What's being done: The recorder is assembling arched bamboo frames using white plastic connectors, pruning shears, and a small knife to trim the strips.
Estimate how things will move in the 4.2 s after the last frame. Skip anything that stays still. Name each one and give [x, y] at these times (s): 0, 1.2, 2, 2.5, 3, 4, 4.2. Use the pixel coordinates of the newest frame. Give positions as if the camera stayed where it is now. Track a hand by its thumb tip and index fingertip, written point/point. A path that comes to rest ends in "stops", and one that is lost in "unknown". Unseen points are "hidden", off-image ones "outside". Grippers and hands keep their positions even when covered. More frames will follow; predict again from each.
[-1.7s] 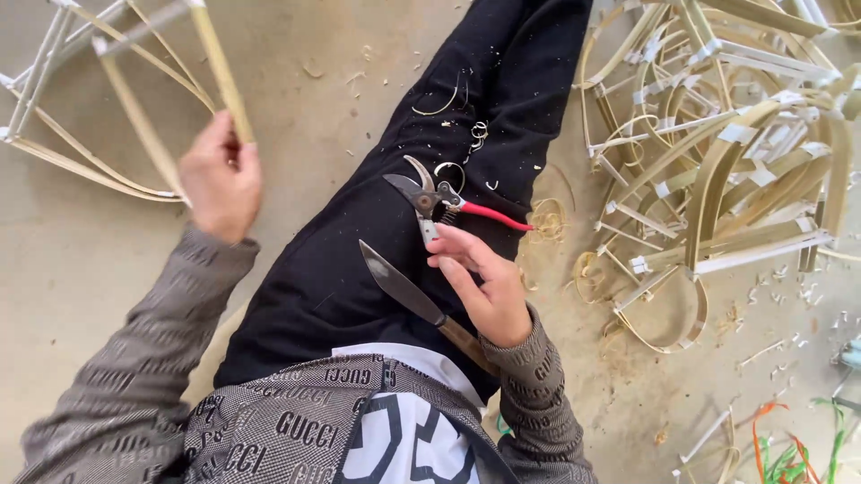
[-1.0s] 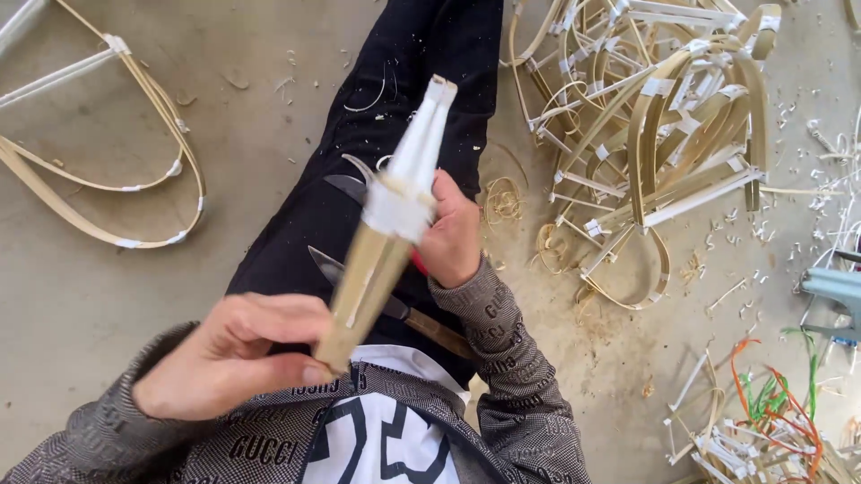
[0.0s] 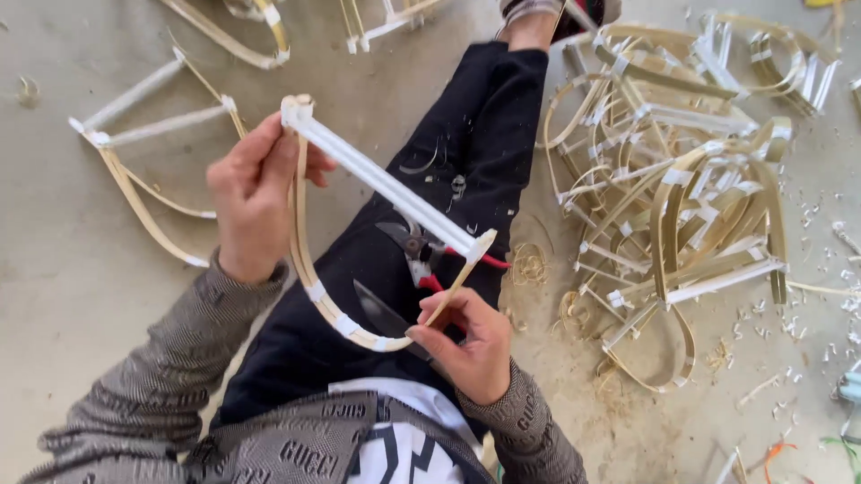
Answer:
red-handled pruning shears: [425, 250] [425, 250] [425, 250] [425, 250] [448, 241] [443, 325] [446, 327]
arched bamboo frame with white crossbar: [175, 181] [268, 129] [451, 271] [389, 337] [341, 370] [335, 399] [327, 405]
left hand: [291, 138]/[300, 107] [267, 185]/[277, 148] [396, 298]/[428, 300] [440, 247]/[465, 219] [381, 270]/[404, 246] [387, 315]/[416, 292] [387, 327]/[416, 305]
right hand: [419, 326]/[433, 294] [454, 274]/[448, 242] [476, 238]/[470, 214] [416, 274]/[416, 262] [456, 282]/[466, 227] [438, 352]/[448, 287] [440, 346]/[449, 284]

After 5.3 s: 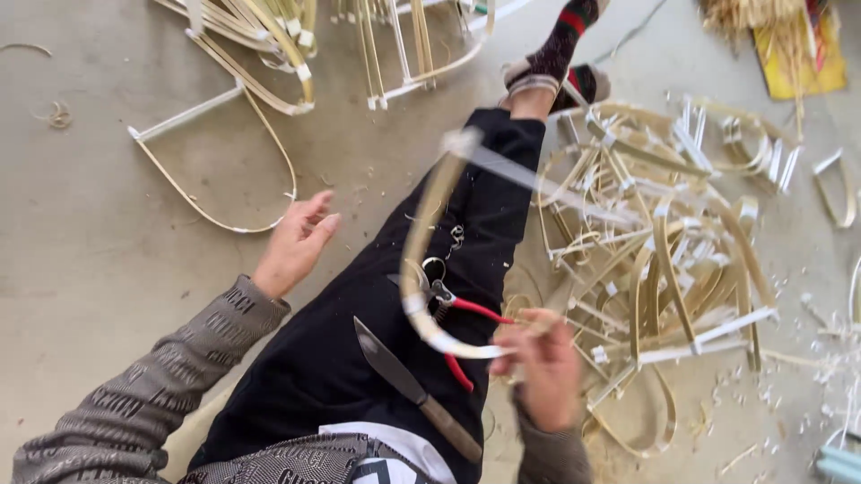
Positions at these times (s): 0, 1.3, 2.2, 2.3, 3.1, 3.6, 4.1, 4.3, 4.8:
red-handled pruning shears: [439, 304] [439, 304] [439, 309] [497, 319] [487, 318] [489, 329] [465, 327] [455, 318] [420, 314]
arched bamboo frame with white crossbar: [222, 159] [466, 298] [319, 428] [315, 435] [379, 336] [363, 426] [319, 394] [275, 306] [607, 252]
left hand: [336, 221]/[332, 194] [341, 401]/[361, 392] [389, 326]/[412, 309] [382, 328]/[405, 312] [346, 326]/[367, 275] [444, 324]/[461, 307] [382, 293]/[404, 277] [351, 224]/[368, 211] [323, 171]/[318, 149]
right hand: [520, 337]/[525, 315] [477, 281]/[464, 272] [447, 339]/[461, 291] [487, 337]/[508, 294] [448, 344]/[449, 313] [455, 349]/[477, 303] [468, 342]/[485, 295] [432, 358]/[477, 287] [606, 330]/[612, 314]

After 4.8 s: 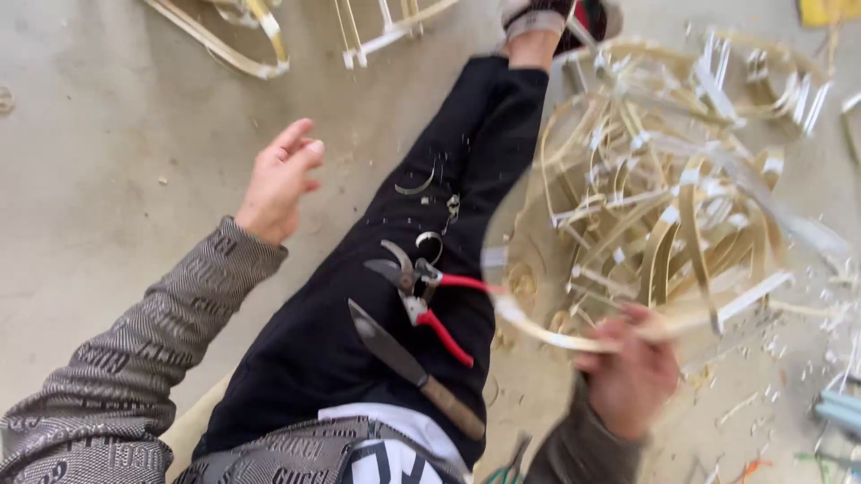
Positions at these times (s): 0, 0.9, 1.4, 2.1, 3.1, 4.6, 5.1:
arched bamboo frame with white crossbar: [222, 34] [428, 225] [458, 271] [413, 271] [791, 261] stops
arched bamboo frame with white crossbar: hidden hidden hidden hidden [349, 121] [403, 294] [321, 328]
left hand: [322, 148]/[317, 123] [343, 358]/[368, 346] [367, 351]/[408, 312] [349, 169]/[361, 125] [438, 127]/[430, 120] [367, 187]/[374, 153] [372, 232]/[394, 208]
right hand: [627, 325]/[633, 307] [467, 223]/[460, 200] [489, 243]/[493, 218] [431, 353]/[461, 324] [500, 282]/[494, 258] [404, 396]/[426, 377] [416, 343]/[446, 277]

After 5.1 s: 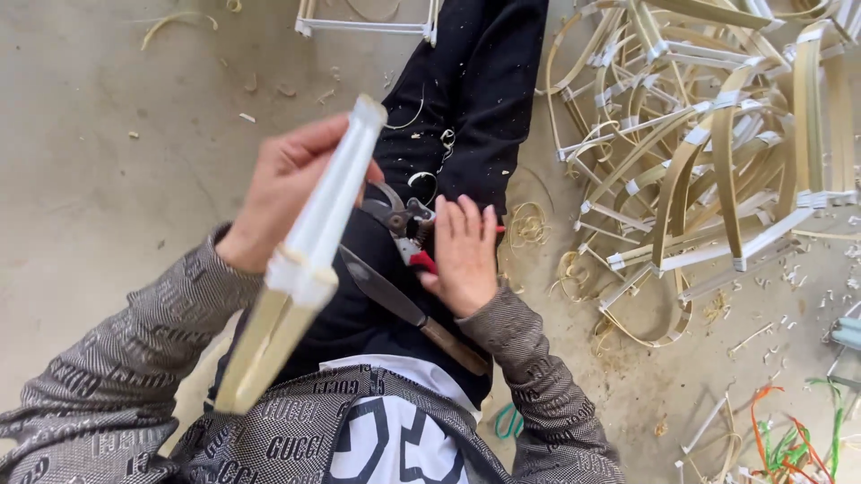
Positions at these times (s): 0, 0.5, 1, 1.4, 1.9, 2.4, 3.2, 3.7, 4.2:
red-handled pruning shears: [410, 229] [622, 235] [483, 225] [500, 208] [585, 254] [485, 257] [427, 265] [449, 198] [449, 198]
wooden-handled knife: [414, 316] [414, 316] [414, 316] [414, 316] [414, 316] [414, 316] [414, 316] [414, 316] [444, 330]
arched bamboo frame with white crossbar: [303, 255] [324, 362] [346, 199] [404, 301] [385, 347] [343, 361] [367, 393] [357, 248] [327, 171]
left hand: [343, 145]/[366, 116] [373, 247]/[399, 220] [241, 127]/[230, 54] [348, 324]/[390, 238] [431, 234]/[447, 209] [396, 248]/[418, 225] [396, 311]/[428, 290] [273, 162]/[299, 131] [196, 156]/[182, 73]
right hand: [416, 270]/[440, 197] [517, 235]/[546, 196] [462, 265]/[456, 218] [443, 232]/[455, 204] [545, 241]/[590, 201] [482, 274]/[500, 215] [433, 274]/[437, 247] [422, 295]/[429, 238] [432, 294]/[435, 255]

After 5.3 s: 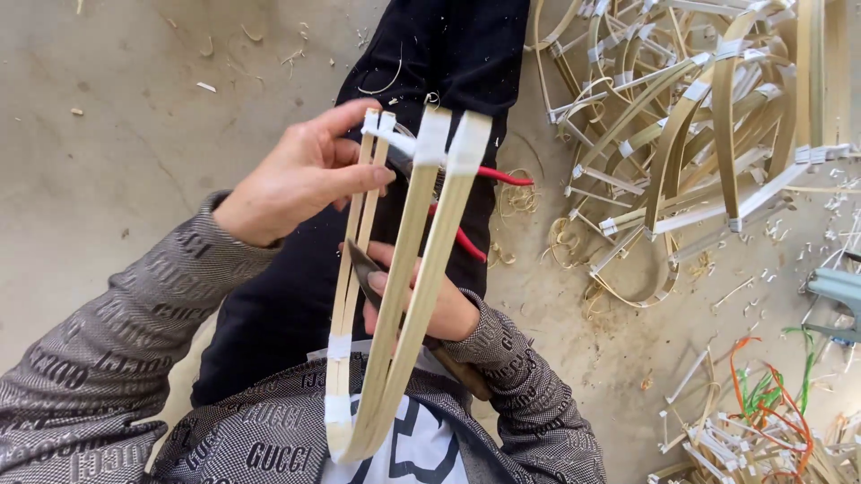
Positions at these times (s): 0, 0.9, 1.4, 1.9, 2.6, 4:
wooden-handled knife: [417, 323] [459, 305] [447, 317] [390, 328] [440, 326] [457, 313]
arched bamboo frame with white crossbar: [393, 282] [415, 285] [415, 293] [395, 277] [368, 280] [356, 308]
left hand: [382, 175]/[387, 111] [303, 191]/[337, 194] [334, 255]/[360, 225] [324, 253]/[345, 221] [309, 259]/[334, 233] [296, 276]/[321, 253]
right hand: [375, 279]/[351, 246] [431, 237]/[407, 210] [415, 243]/[410, 195] [364, 287]/[349, 248] [389, 260]/[397, 238] [425, 240]/[409, 219]

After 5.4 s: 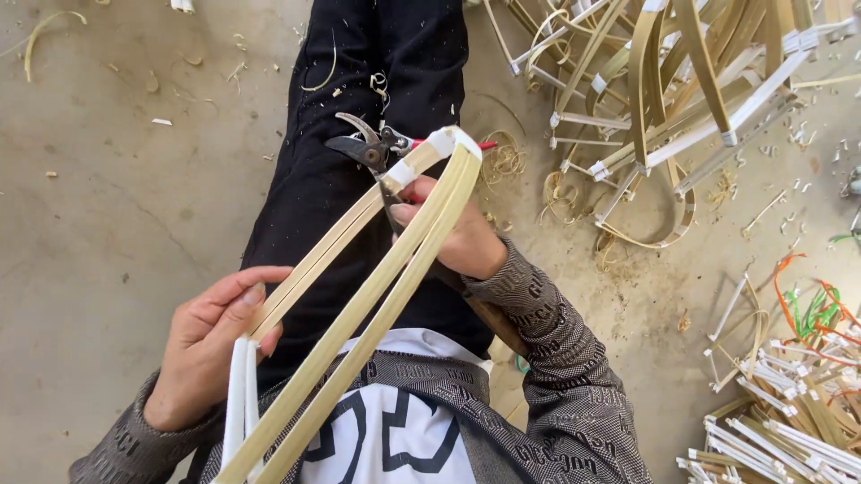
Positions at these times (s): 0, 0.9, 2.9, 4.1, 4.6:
red-handled pruning shears: [385, 148] [385, 148] [417, 157] [466, 153] [374, 170]
wooden-handled knife: [451, 276] [385, 301] [385, 301] [385, 301] hidden
arched bamboo frame with white crossbar: [343, 307] [570, 32] hidden outside outside
arched bamboo frame with white crossbar: hidden outside [273, 170] [323, 150] [265, 270]
left hand: [256, 293]/[287, 272] [193, 93]/[170, 46] [345, 224]/[362, 193] [169, 104]/[169, 27] [356, 161]/[368, 117]
right hand: [397, 217]/[382, 194] [642, 137]/[607, 125] [407, 187]/[420, 149] [433, 193]/[419, 146] [353, 211]/[347, 178]

